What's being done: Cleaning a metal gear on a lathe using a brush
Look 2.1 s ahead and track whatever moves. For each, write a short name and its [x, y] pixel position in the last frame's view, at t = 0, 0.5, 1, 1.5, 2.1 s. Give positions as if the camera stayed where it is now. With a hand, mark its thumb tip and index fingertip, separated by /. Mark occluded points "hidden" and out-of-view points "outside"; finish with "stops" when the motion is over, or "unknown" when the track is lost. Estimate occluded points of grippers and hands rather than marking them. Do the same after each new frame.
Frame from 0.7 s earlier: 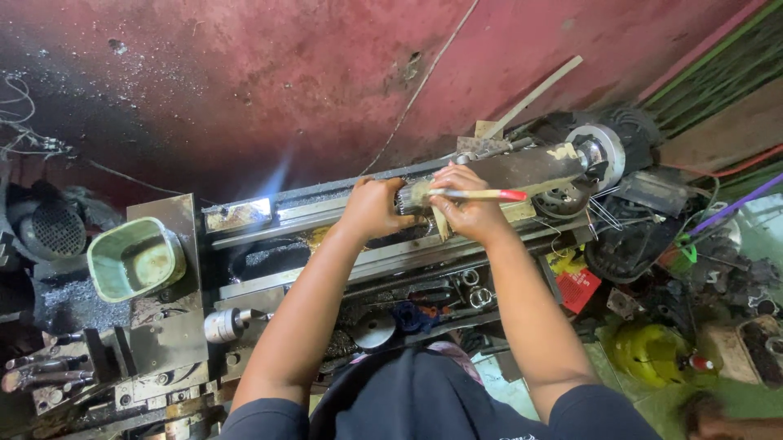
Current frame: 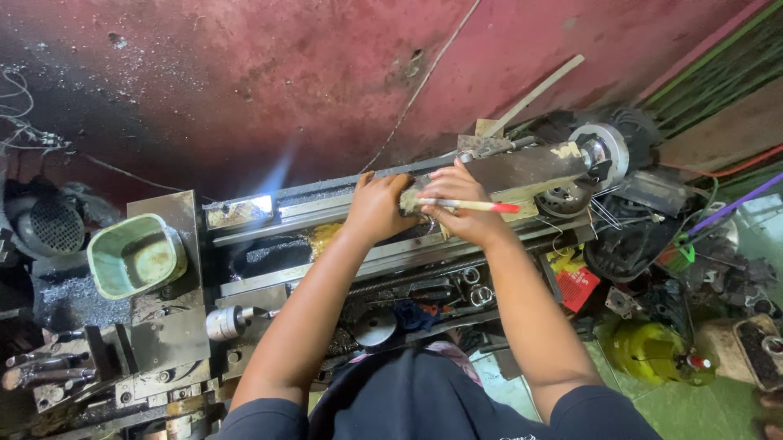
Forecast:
wooden brush with red-tipped handle: [462, 204] [476, 186] [474, 190] [466, 191] [467, 190]
right hand: [421, 208]/[421, 198] [436, 194]/[443, 189] [430, 196]/[433, 190] [432, 198]/[435, 192] [428, 201]/[428, 197]

